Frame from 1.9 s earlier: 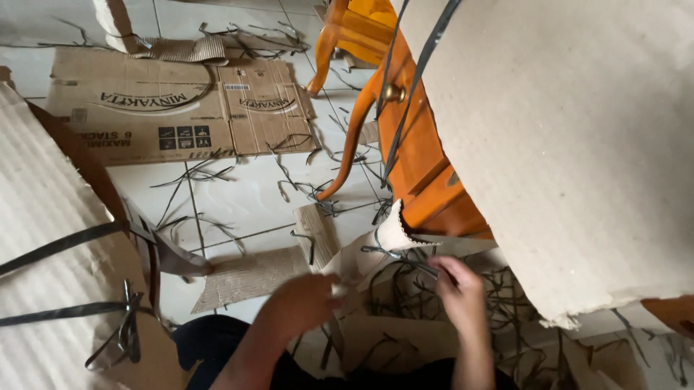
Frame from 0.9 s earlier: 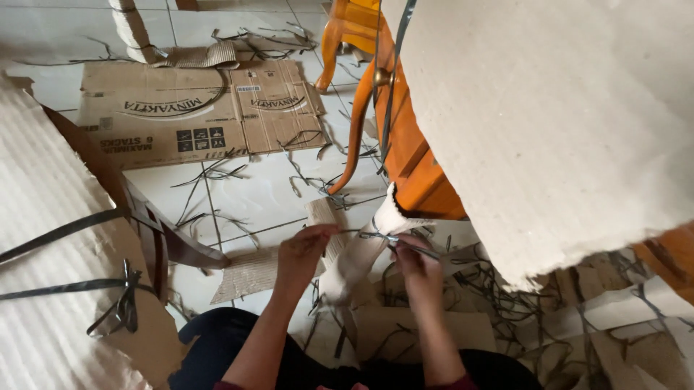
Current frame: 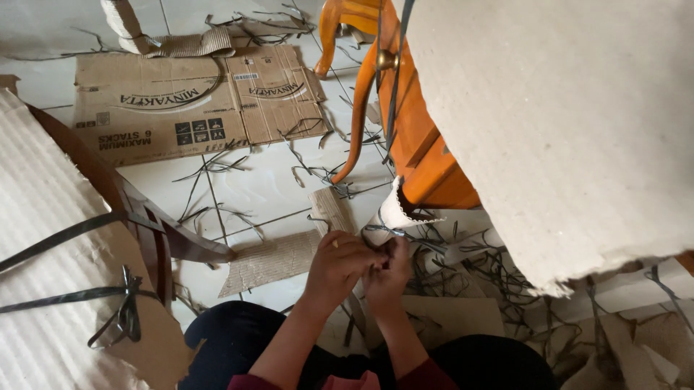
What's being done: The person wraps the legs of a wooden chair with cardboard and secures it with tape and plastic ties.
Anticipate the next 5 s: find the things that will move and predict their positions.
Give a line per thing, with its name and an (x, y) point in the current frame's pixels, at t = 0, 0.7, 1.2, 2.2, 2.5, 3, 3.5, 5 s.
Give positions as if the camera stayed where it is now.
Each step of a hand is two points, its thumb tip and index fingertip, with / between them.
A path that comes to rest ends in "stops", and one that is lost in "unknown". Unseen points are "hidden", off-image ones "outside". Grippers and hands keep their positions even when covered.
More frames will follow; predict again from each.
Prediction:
black plastic tie: (384, 256) (377, 256) (372, 264) (362, 251) (363, 257) (363, 258) (360, 261) (373, 256)
left hand: (375, 259)/(384, 259) (366, 258)/(368, 264) (368, 264)/(380, 259) (360, 256)/(356, 228) (362, 269)/(357, 223) (359, 261)/(364, 258) (331, 251)/(330, 252) (360, 256)/(370, 263)
right hand: (375, 250)/(381, 241) (382, 266)/(377, 263) (375, 284)/(369, 278) (377, 263)/(364, 256) (378, 263)/(369, 262) (376, 263)/(369, 262) (382, 262)/(372, 259) (384, 256)/(383, 255)

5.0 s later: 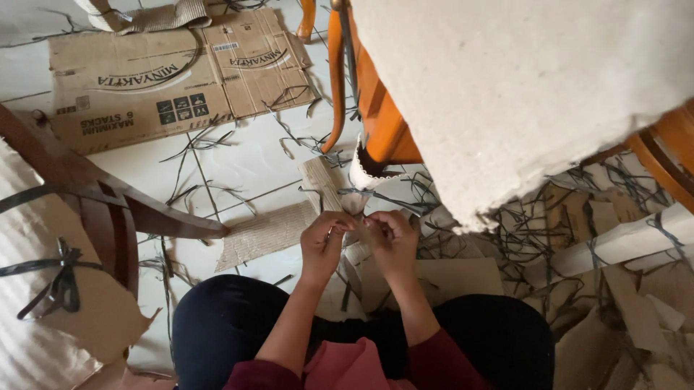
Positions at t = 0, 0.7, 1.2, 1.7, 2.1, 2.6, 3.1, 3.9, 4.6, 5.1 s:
left hand: (342, 221)/(352, 226) (354, 224)/(359, 221) (352, 221)/(352, 222) (350, 224)/(349, 223) (350, 238)/(352, 216) (350, 229)/(335, 205) (353, 230)/(339, 194) (341, 234)/(326, 225) (365, 283)/(367, 278) (379, 290)/(377, 270)
right hand: (369, 219)/(368, 219) (363, 228)/(353, 222) (371, 223)/(364, 217) (368, 217)/(366, 215) (367, 224)/(360, 226) (361, 223)/(356, 222) (366, 223)/(361, 224) (382, 220)/(377, 217) (415, 276)/(414, 278) (387, 269)/(386, 265)

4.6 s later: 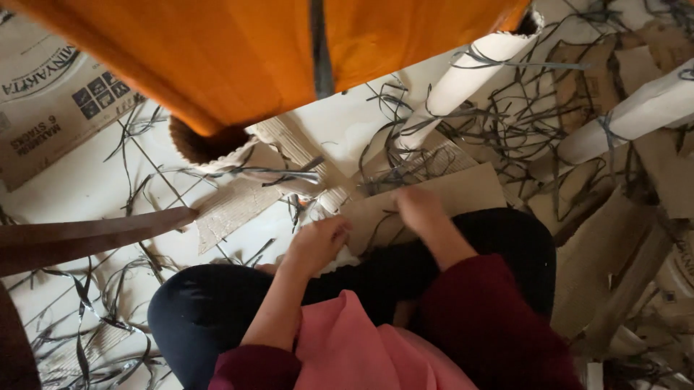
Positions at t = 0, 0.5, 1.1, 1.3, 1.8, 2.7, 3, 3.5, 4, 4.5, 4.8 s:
black plastic tie: hidden (366, 217) (361, 222) (357, 209) (347, 203) (371, 204) (351, 187) (361, 181) (337, 205) (336, 197) (335, 182)
left hand: (343, 234)/(345, 227) (361, 235)/(357, 214) (350, 227)/(350, 221) (348, 230)/(347, 221) (341, 217)/(338, 192) (350, 238)/(348, 238) (342, 231)/(342, 214) (369, 226)/(363, 192) (322, 213)/(333, 220) (289, 232)/(292, 231) (273, 233)/(276, 227)
right hand: (403, 207)/(403, 209) (370, 208)/(369, 203) (378, 227)/(379, 223) (370, 201)/(376, 203) (353, 200)/(355, 197) (377, 198)/(387, 198) (362, 198)/(361, 191) (355, 198)/(362, 196) (353, 213)/(349, 202) (374, 198)/(384, 211) (386, 163)/(388, 163)

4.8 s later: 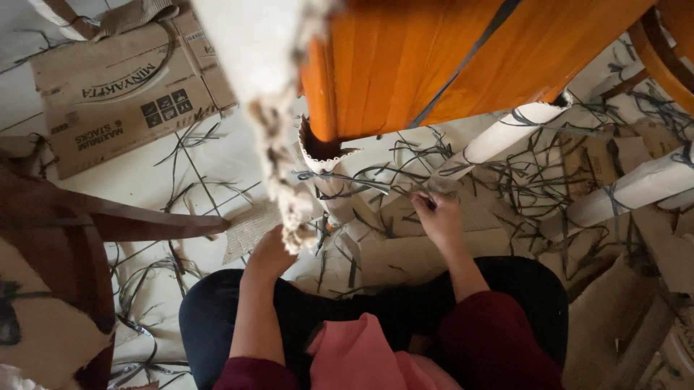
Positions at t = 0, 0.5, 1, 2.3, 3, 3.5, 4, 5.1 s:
black plastic tie: (363, 211) (347, 195) (324, 212) (351, 241) (341, 224) (337, 222) (334, 218) (335, 225)
left hand: (298, 251)/(300, 246) (300, 197)/(298, 182) (320, 210)/(324, 205) (349, 236)/(360, 237) (344, 227)/(339, 227) (334, 220)/(329, 218) (336, 220)/(326, 216) (293, 231)/(299, 234)
right hand: (413, 199)/(414, 200) (367, 189)/(371, 192) (356, 198)/(361, 194) (350, 256)/(348, 250) (347, 230)/(357, 233) (341, 236)/(341, 237) (339, 230)/(337, 231) (359, 207)/(363, 204)

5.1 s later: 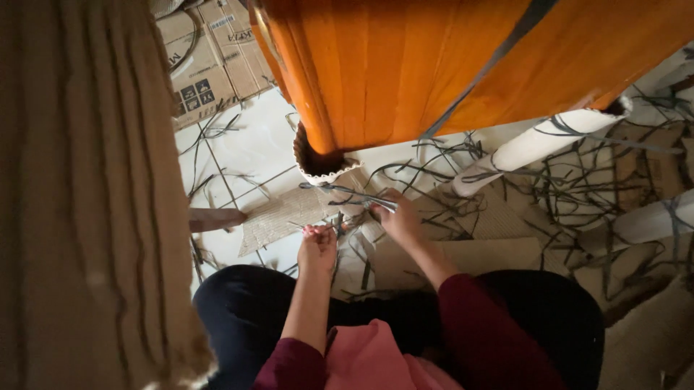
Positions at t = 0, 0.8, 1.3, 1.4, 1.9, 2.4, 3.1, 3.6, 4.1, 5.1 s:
left hand: (306, 227)/(311, 231) (354, 227)/(356, 226) (357, 228)/(356, 220) (359, 225)/(357, 223) (356, 220)/(354, 221) (357, 227)/(354, 226) (355, 230)/(352, 226) stops
right hand: (371, 208)/(375, 206) (373, 217)/(374, 216) (358, 251)/(358, 250) (356, 251)/(358, 249) (364, 244)/(363, 233) (359, 224)/(358, 217) (354, 225)/(355, 219) (354, 227)/(354, 221) (355, 225)/(361, 221) (358, 235)/(360, 233)

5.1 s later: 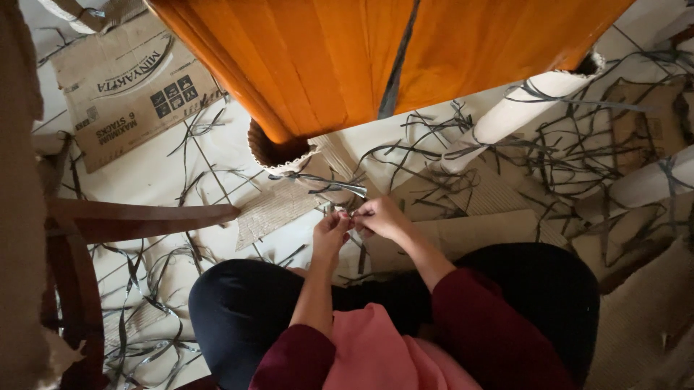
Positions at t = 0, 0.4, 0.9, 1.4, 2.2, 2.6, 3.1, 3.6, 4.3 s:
orange wooden side table with cardboard wrapping: (382, 46) (382, 46) (382, 46) (382, 46) outside outside hidden hidden (453, 16)
left hand: (345, 214)/(347, 214) (334, 209)/(334, 209) (332, 205)/(326, 205) (335, 212)/(313, 203) (341, 187)/(335, 176) (361, 187)/(359, 180) (434, 192)/(432, 205) (457, 219)/(446, 202) (576, 366)/(562, 335)
right hand: (352, 221)/(354, 218) (358, 202)/(359, 201) (375, 197)/(370, 192) (441, 229)/(452, 219) (428, 156)/(438, 149) (448, 143)/(451, 138) (501, 112)/(517, 102) (546, 126)/(553, 105) (613, 215)/(645, 201)

